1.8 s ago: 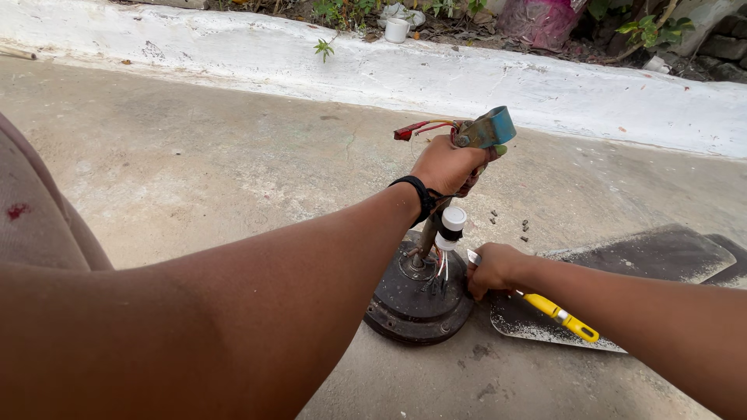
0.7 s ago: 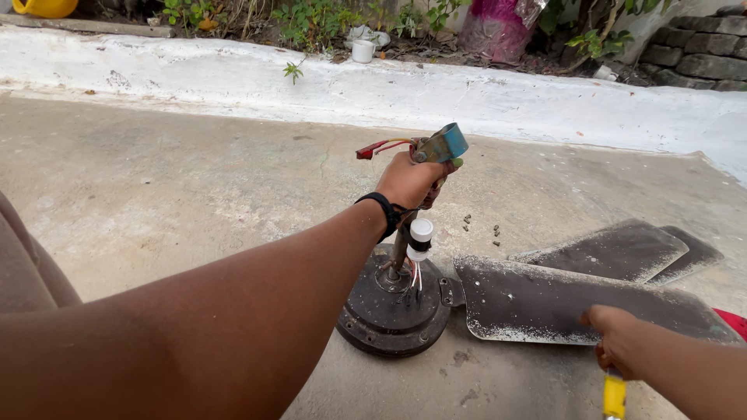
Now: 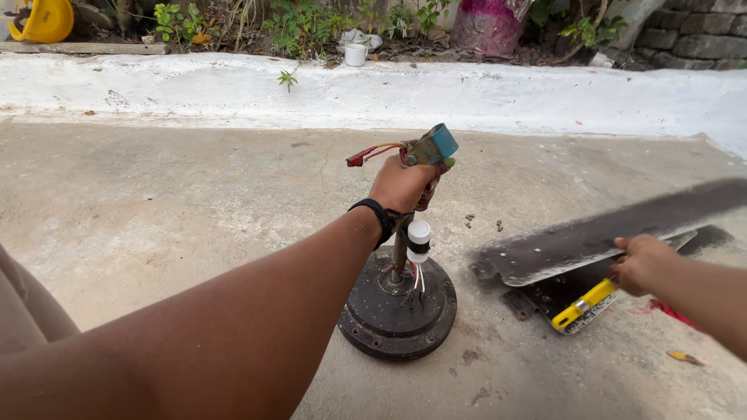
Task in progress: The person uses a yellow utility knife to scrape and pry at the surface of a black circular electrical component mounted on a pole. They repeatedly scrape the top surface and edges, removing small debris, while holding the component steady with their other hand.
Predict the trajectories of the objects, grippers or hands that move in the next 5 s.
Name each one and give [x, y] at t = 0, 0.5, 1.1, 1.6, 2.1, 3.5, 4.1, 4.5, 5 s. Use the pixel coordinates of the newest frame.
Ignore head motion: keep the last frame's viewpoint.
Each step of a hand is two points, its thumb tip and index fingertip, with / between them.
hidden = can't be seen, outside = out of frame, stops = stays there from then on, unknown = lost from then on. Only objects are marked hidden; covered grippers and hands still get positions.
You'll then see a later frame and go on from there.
black ceiling fan motor with rod: [398, 309] [394, 287] [399, 309] [389, 298] [405, 302] [437, 289] [431, 297] [437, 307] [442, 303]
yellow-handled knife: [598, 294] [629, 302] [501, 321] [449, 346] [470, 342] [529, 317] [530, 337] [519, 391] [483, 408]
dark dusty fan blade: [607, 234] [597, 269] stops
left hand: [445, 165]/[431, 179] [434, 155]/[423, 167] [421, 162]/[410, 174] [372, 148]/[360, 164] [342, 140]/[333, 158] [450, 236]/[401, 226] [442, 239]/[404, 235] [457, 255]/[408, 247] [440, 245]/[447, 249]
right hand: [623, 239]/[643, 254] [630, 247]/[638, 255] [473, 269]/[464, 271] [431, 261]/[443, 292] [441, 250]/[457, 286] [513, 257]/[499, 264] [490, 282]/[487, 283] [478, 307]/[473, 346] [481, 295]/[475, 353]

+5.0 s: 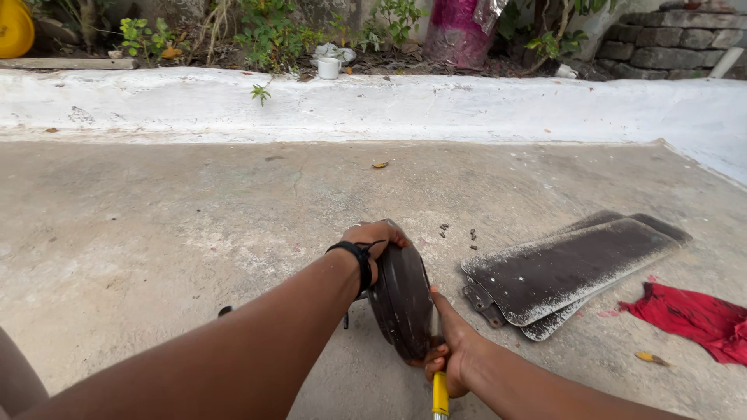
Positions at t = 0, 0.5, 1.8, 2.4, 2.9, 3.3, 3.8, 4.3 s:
black ceiling fan motor with rod: [403, 294] [434, 180] [376, 175] [370, 158] [386, 160] [389, 163] [394, 156] [401, 150]
yellow-handled knife: [440, 388] [533, 249] [488, 194] [477, 124] [450, 120] [454, 135] [453, 130] [463, 122]
left hand: [400, 241]/[407, 245] [388, 135]/[388, 135] [373, 132]/[338, 117] [384, 137]/[333, 121] [395, 125]/[334, 109] [404, 130]/[349, 122] [405, 121]/[350, 115] [413, 117]/[360, 108]
right hand: [439, 285]/[433, 339] [467, 152]/[487, 198] [390, 129]/[433, 161] [414, 91]/[420, 94] [385, 101]/[388, 110] [398, 103]/[399, 112] [404, 93]/[403, 100] [410, 84]/[408, 93]

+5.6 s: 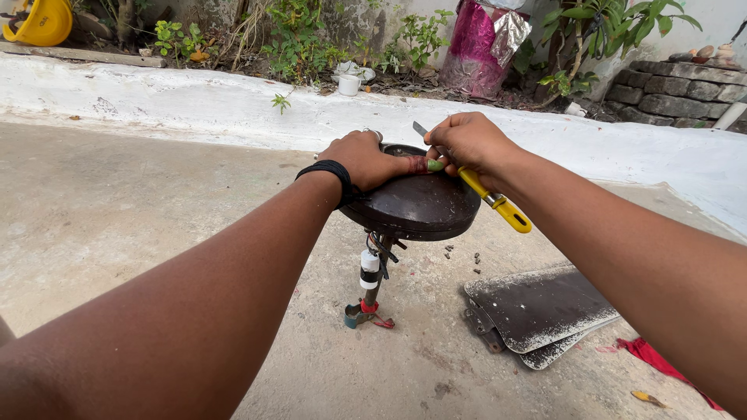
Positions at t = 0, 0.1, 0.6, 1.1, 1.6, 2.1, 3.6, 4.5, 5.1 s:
black ceiling fan motor with rod: [412, 198] [413, 200] [429, 199] [452, 204] [449, 208] [443, 189] [445, 181] [460, 170] [457, 162]
yellow-handled knife: [474, 182] [476, 182] [513, 164] [525, 164] [525, 163] [515, 141] [499, 91] [522, 65] [528, 64]
left hand: [427, 169]/[376, 163] [427, 170]/[376, 165] [445, 168]/[394, 166] [471, 174]/[414, 170] [468, 176]/[405, 160] [459, 156]/[404, 147] [459, 149]/[404, 149] [476, 139]/[416, 125] [472, 128]/[414, 117]
right hand: [431, 136]/[430, 143] [433, 137]/[429, 142] [447, 141]/[445, 144] [462, 151]/[459, 156] [456, 150]/[455, 157] [447, 134]/[449, 140] [442, 126]/[451, 125] [458, 114]/[463, 114] [457, 105]/[460, 113]

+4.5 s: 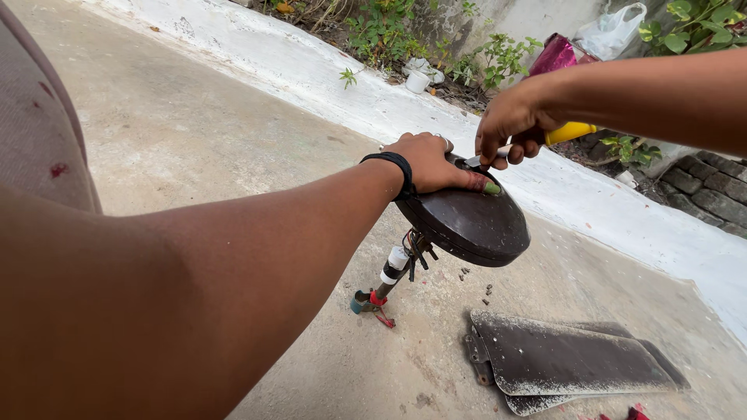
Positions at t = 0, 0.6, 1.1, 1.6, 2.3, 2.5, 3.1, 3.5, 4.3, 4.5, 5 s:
black ceiling fan motor with rod: [465, 213] [465, 205] [464, 199] [467, 197] [468, 194] [468, 193] stops
yellow-handled knife: [560, 134] [567, 136] [582, 111] [571, 105] [561, 89] [561, 86] [557, 81] [555, 79] [555, 80] [555, 80] [544, 72]
left hand: [487, 190]/[441, 156] [487, 179]/[442, 148] [482, 170]/[443, 142] [489, 168]/[445, 140] [493, 166]/[450, 138] [490, 164]/[448, 137] [487, 160]/[449, 130] stops
right hand: [483, 159]/[488, 161] [485, 151]/[486, 159] [490, 131]/[490, 144] [497, 139]/[491, 146] [493, 134]/[494, 146] [492, 132]/[498, 146] [492, 127]/[493, 143] [489, 128]/[492, 145] stops

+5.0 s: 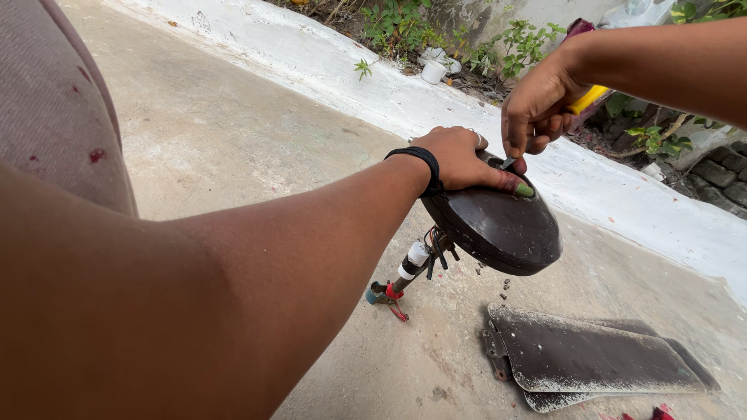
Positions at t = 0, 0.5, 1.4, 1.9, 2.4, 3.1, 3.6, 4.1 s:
yellow-handled knife: [584, 102] [557, 90] [581, 202] [581, 185] [586, 179] [501, 159] [502, 156] [577, 199]
left hand: [520, 192]/[474, 153] [509, 190]/[463, 155] [502, 176]/[458, 145] [509, 179]/[460, 146] [519, 182]/[466, 153] [513, 196]/[461, 158] [509, 191]/[461, 157] [508, 188]/[454, 151]
right hand: [517, 157]/[525, 171] [505, 155]/[513, 162] [513, 153]/[510, 161] [517, 160]/[511, 158] [515, 155]/[517, 163] [515, 161]/[511, 160] [514, 160]/[507, 151] [513, 152]/[516, 157]

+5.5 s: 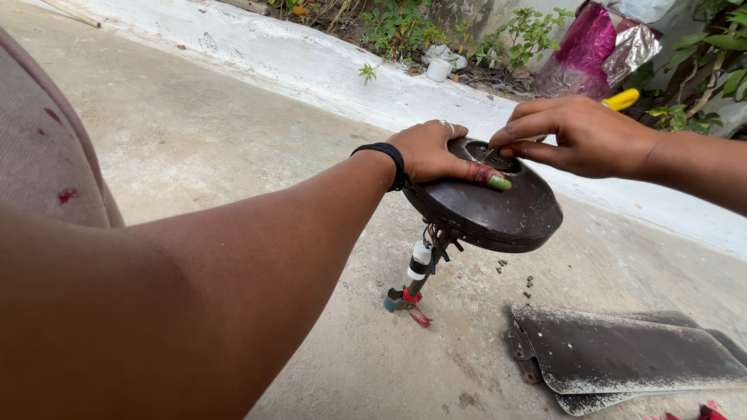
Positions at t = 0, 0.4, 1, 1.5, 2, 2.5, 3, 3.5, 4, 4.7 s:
black ceiling fan motor with rod: [484, 201] [481, 206] [483, 206] [484, 207] [487, 214] [487, 217] [485, 213] [473, 196] [472, 194] [481, 194]
yellow-handled knife: [614, 104] [607, 114] [622, 129] [588, 111] [557, 95] [549, 90] [571, 213] [570, 192] [525, 197] [535, 180]
left hand: [494, 186]/[460, 135] [487, 188]/[456, 135] [487, 189]/[460, 134] [488, 189]/[464, 133] [491, 198]/[473, 139] [491, 199]/[479, 142] [490, 190]/[473, 139] [450, 133]/[459, 128] [446, 132]/[456, 128] [447, 133]/[452, 129]
right hand: [514, 155]/[494, 144] [507, 162]/[484, 147] [509, 160]/[489, 147] [520, 165]/[487, 154] [529, 168]/[488, 164] [529, 172]/[490, 168] [511, 166]/[508, 169] [512, 152]/[509, 157] [493, 156]/[496, 158] [495, 151]/[496, 157]

